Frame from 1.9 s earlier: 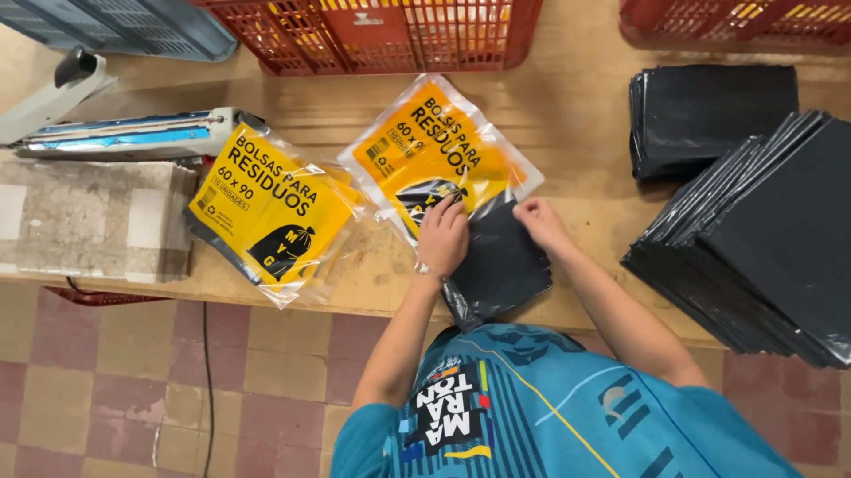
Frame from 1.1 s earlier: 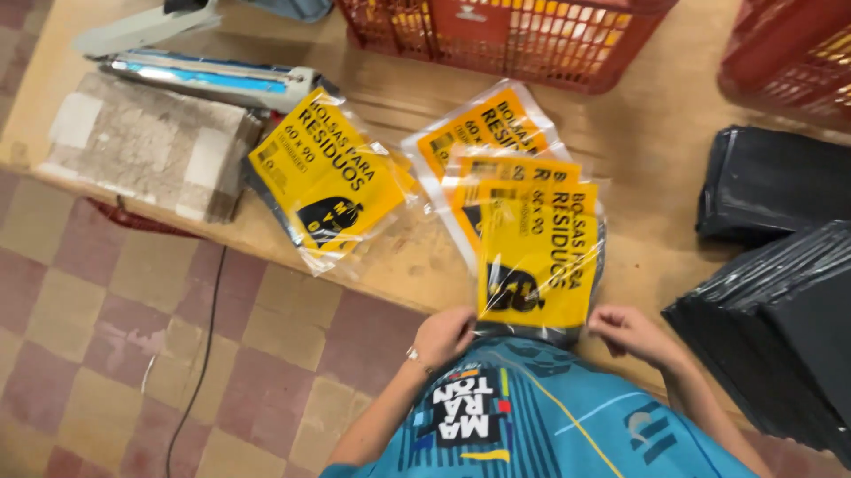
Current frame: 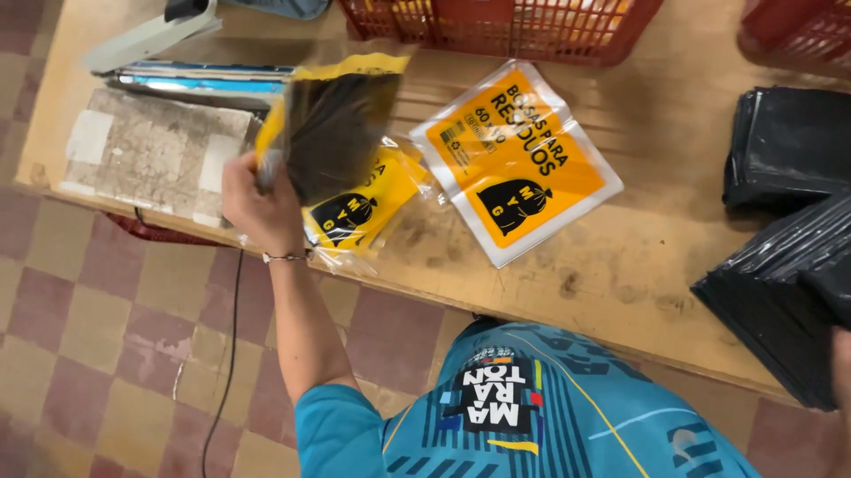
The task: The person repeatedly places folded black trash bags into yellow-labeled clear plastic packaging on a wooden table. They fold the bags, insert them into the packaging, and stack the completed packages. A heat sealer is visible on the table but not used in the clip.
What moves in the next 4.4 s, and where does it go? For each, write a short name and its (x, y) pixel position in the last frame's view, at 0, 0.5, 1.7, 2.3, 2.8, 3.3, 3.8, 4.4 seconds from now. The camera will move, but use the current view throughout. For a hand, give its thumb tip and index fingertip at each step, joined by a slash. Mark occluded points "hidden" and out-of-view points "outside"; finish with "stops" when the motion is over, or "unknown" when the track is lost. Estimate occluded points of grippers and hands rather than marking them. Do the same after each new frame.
yellow-labeled plastic package: (332, 126) (313, 126) (358, 175) stops
yellow-labeled plastic package: (516, 159) (516, 159) (514, 153) (517, 148) (531, 150) (553, 239) (603, 260) (348, 134)
folded black trash bags: (831, 299) (808, 288) (626, 278) (558, 270) (547, 266) (560, 321) hidden hidden
left hand: (270, 150)/(266, 167) (274, 175)/(289, 167) (520, 206)/(518, 214) (544, 209)/(536, 195) (510, 226)/(512, 211) (493, 320)/(498, 303) (516, 289)/(542, 269) (305, 174)/(316, 172)
right hand: (831, 322)/(818, 335) (805, 300)/(809, 294) (663, 285)/(658, 271) (588, 272)/(588, 266) (593, 180)/(601, 188) (606, 314)/(616, 326) (629, 322)/(620, 330) (832, 335)/outside

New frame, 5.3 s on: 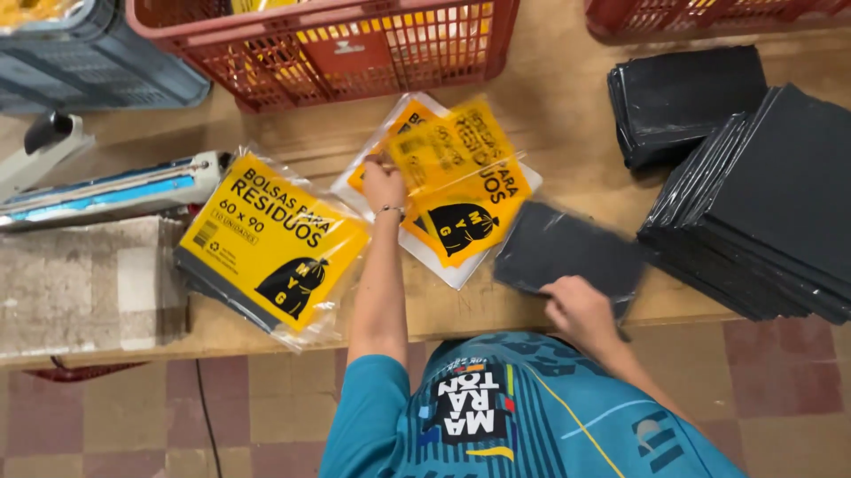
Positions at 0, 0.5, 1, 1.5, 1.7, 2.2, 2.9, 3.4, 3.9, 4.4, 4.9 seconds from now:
yellow-labeled plastic package: (455, 173) (444, 179) (438, 172) (443, 166) (450, 165) (442, 170) (502, 229) (224, 204) (246, 235) (257, 238) (257, 238)
folded black trash bags: (569, 259) (544, 281) (579, 278) (528, 255) (515, 269) (505, 265) hidden hidden hidden hidden hidden
folded black trash bags: (791, 179) (791, 179) (791, 179) (791, 179) (791, 179) (791, 179) (791, 179) (791, 179) (835, 194) (822, 194) (574, 270)
left hand: (393, 168)/(383, 162) (474, 251)/(466, 230) (471, 207)/(469, 216) (493, 210)/(476, 196) (481, 206)/(482, 201) (434, 258)/(415, 258) (503, 335)/(467, 278) (206, 273)/(188, 261) (315, 269)/(289, 264) (483, 264)/(485, 259) (544, 266)/(548, 244)
right hand: (550, 298)/(542, 290) (560, 269)/(583, 245) (606, 264)/(596, 255) (554, 243)/(555, 243) (526, 248)/(516, 234) (511, 181)/(516, 185) (534, 261)/(544, 281) (699, 242)/(727, 210) (766, 242)/(763, 233) (756, 246)/(734, 217) (583, 257)/(597, 203)

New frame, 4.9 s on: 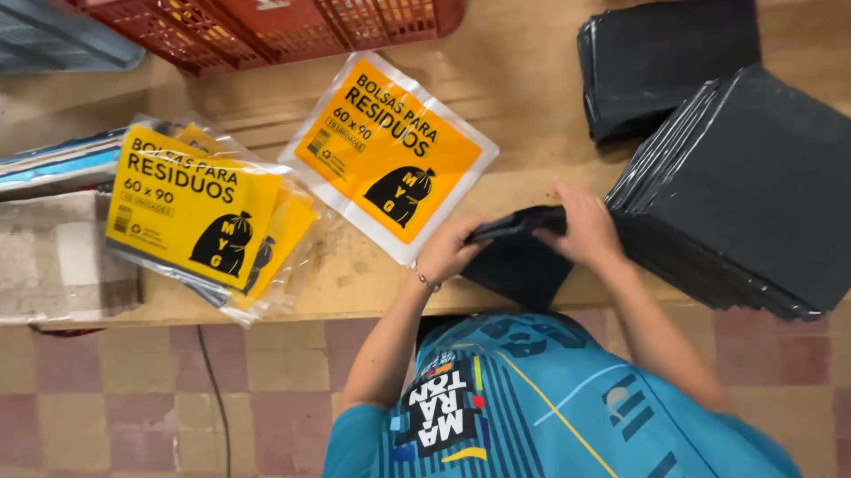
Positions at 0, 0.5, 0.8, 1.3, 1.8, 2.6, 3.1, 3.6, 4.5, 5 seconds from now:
yellow-labeled plastic package: (391, 155) (389, 152) (392, 149) (392, 148) (393, 145) (387, 144) (461, 217) (443, 231) (181, 198) (186, 196)
folded black trash bags: (521, 250) (543, 233) (527, 245) (523, 245) (516, 243) (472, 240) (497, 286) hidden hidden hidden
yellow-labeled plastic package: hidden hidden hidden hidden hidden hidden (369, 149) (369, 149) (369, 149) (392, 156)
folded black trash bags: (758, 186) (758, 186) (758, 186) (758, 186) (758, 186) (758, 186) (758, 186) (758, 186) (797, 195) (642, 219)
left hand: (492, 244)/(497, 220) (439, 202)/(430, 201) (435, 201)/(428, 194) (435, 196)/(429, 193) (428, 189)/(426, 190) (407, 224)/(401, 212) (441, 308)/(436, 305) (383, 260)/(389, 237) (270, 220)/(240, 217) (441, 226)/(428, 207)
right hand: (536, 235)/(553, 177) (573, 227)/(572, 217) (554, 243)/(559, 241) (552, 239)/(552, 241) (545, 236)/(546, 243) (474, 145)/(480, 150) (539, 254)/(547, 259) (477, 278)/(466, 290) (720, 252)/(716, 233) (576, 267)/(560, 252)

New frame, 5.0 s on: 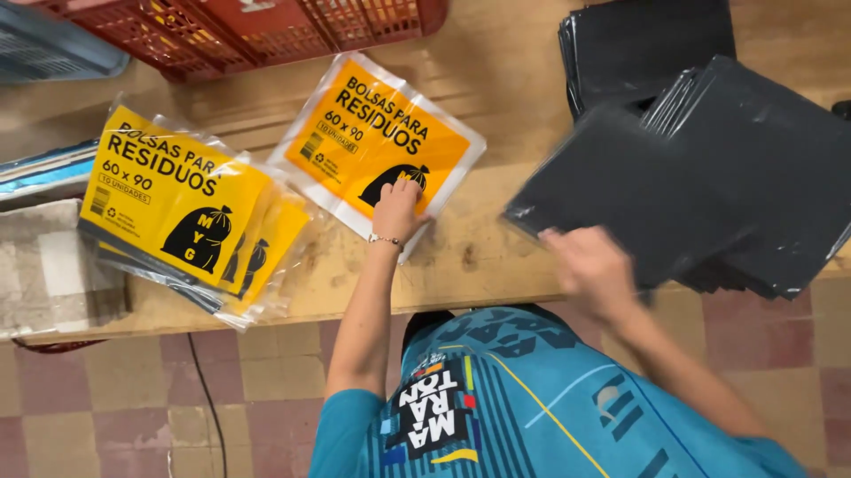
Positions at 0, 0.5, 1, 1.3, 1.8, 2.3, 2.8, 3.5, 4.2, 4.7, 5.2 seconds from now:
yellow-labeled plastic package: (379, 149) (376, 144) (376, 140) (378, 139) (376, 136) (369, 142) (453, 215) (294, 177) (151, 194) stops
folded black trash bags: (625, 199) (500, 243) (511, 248) (506, 225) (471, 241) (456, 241) (485, 293) hidden hidden hidden hidden
yellow-labeled plastic package: hidden hidden hidden hidden hidden hidden (464, 169) (464, 169) (464, 169) (434, 160) (371, 146)
folded black trash bags: (771, 166) (771, 166) (771, 166) (771, 166) (771, 166) (771, 166) (771, 166) (771, 166) (726, 163) (564, 235) (510, 245)
left hand: (431, 219)/(417, 200) (424, 191)/(415, 192) (408, 192)/(406, 192) (412, 182)/(409, 187) (426, 185)/(423, 186) (384, 235)/(373, 228) (435, 316)/(429, 309) (211, 244)/(223, 205) (346, 178)/(306, 164) (365, 133)/(364, 135) (297, 152)/(249, 137)
right hand: (564, 251)/(548, 237) (513, 233)/(530, 182) (525, 225)/(517, 212) (536, 208)/(532, 203) (486, 221)/(487, 218) (458, 144)/(461, 148) (531, 265)/(543, 274) (617, 200)/(625, 171) (701, 205)/(693, 206) (514, 284)/(511, 280) (525, 232)/(536, 188)

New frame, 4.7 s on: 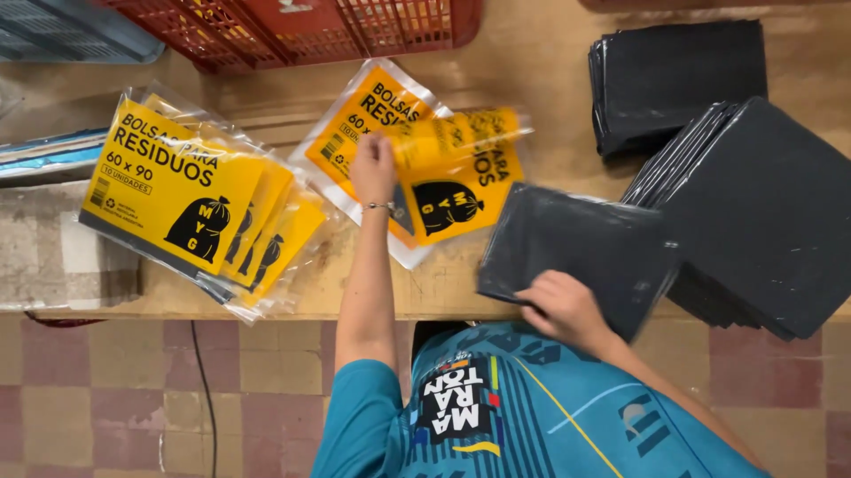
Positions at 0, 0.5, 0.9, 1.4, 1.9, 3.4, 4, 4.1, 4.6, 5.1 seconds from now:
yellow-labeled plastic package: (452, 173) (392, 155) (397, 152) (403, 148) (405, 143) (408, 142) (460, 212) (451, 222) (264, 324) (191, 284)
folded black trash bags: (578, 259) (523, 264) (527, 266) (540, 236) (532, 252) (478, 247) (474, 294) (450, 268) hidden hidden
left hand: (386, 141)/(384, 142) (318, 154)/(273, 137) (429, 220)/(419, 208) (435, 192)/(430, 196) (445, 188)/(433, 192) (409, 224)/(404, 214) (420, 296)/(418, 287) (390, 280)/(391, 271) (286, 241)/(304, 205) (290, 212)/(302, 180)
right hand: (522, 302)/(520, 297) (536, 250)/(551, 207) (542, 252)/(553, 234) (575, 232)/(571, 214) (563, 243)/(562, 232) (498, 160)/(507, 161) (527, 259)/(533, 272) (514, 216)/(513, 231) (276, 315)/(323, 318) (226, 197)/(228, 236)

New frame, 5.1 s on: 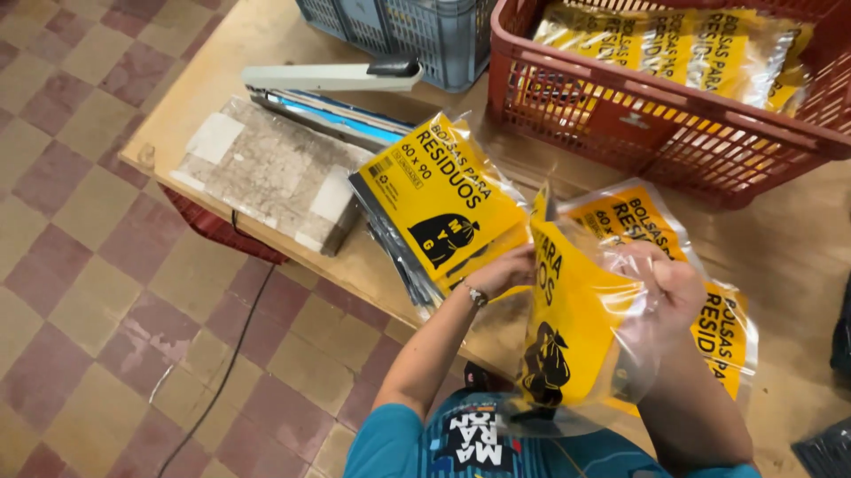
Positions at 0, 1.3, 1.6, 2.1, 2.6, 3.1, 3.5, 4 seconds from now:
yellow-labeled plastic package: (578, 319) (471, 234) (469, 238) (465, 228) (469, 250) (454, 242) (456, 252) (459, 295)
stack of yellow trash bag packages: (445, 219) (466, 255) (468, 253) (466, 249) (472, 266) (460, 253) (461, 266) (449, 306)
left hand: (538, 271)/(556, 250) (435, 190)/(428, 188) (420, 209)/(419, 181) (394, 238)/(392, 237) (387, 220)/(387, 210) (361, 246)/(367, 236) (404, 280)/(405, 278) (415, 332)/(400, 326)
right hand: (659, 269)/(638, 299) (497, 268)/(496, 283) (511, 283)/(537, 307) (486, 202)/(495, 216) (492, 225)/(497, 218) (480, 217)/(486, 212) (469, 219)/(474, 225) (476, 286)/(469, 273)

